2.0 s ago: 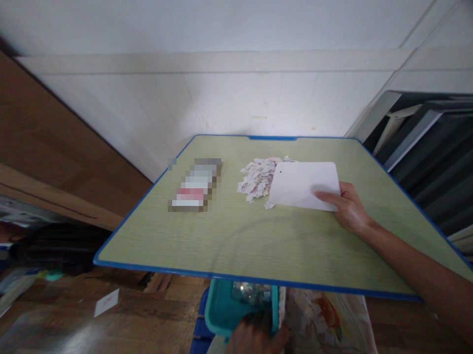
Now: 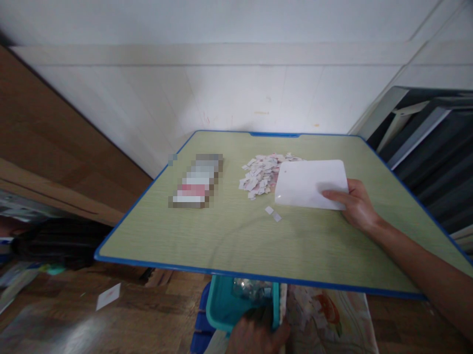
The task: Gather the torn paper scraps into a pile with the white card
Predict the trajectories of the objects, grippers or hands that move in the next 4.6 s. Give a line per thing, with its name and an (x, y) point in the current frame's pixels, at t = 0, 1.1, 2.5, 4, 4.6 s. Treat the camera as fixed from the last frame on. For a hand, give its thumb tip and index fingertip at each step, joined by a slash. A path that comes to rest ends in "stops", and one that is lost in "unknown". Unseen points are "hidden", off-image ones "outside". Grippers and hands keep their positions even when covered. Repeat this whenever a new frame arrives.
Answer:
white card: (312, 184) (314, 184) (308, 188) (312, 203) (319, 219)
torn paper scrap: (277, 217) (277, 217) (277, 217) (284, 241) (301, 268)
right hand: (324, 194)/(324, 193) (324, 196)/(329, 200) (320, 201)/(325, 205) (329, 210)/(330, 211) (339, 221)/(337, 219)

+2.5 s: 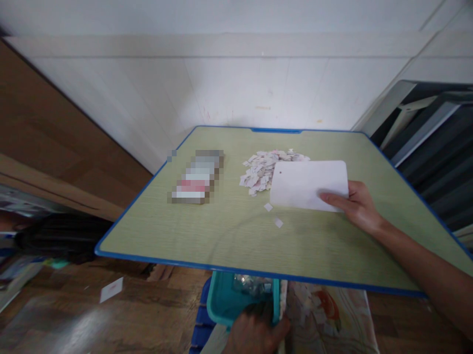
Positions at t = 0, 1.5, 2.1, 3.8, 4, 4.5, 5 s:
white card: (310, 185) (313, 200) (320, 216) hidden (318, 181) (308, 184) (306, 178)
torn paper scrap: (279, 223) (284, 237) (302, 265) hidden hidden hidden hidden
right hand: (322, 198)/(327, 202) (331, 208)/(332, 208) (341, 218)/(338, 216) unknown

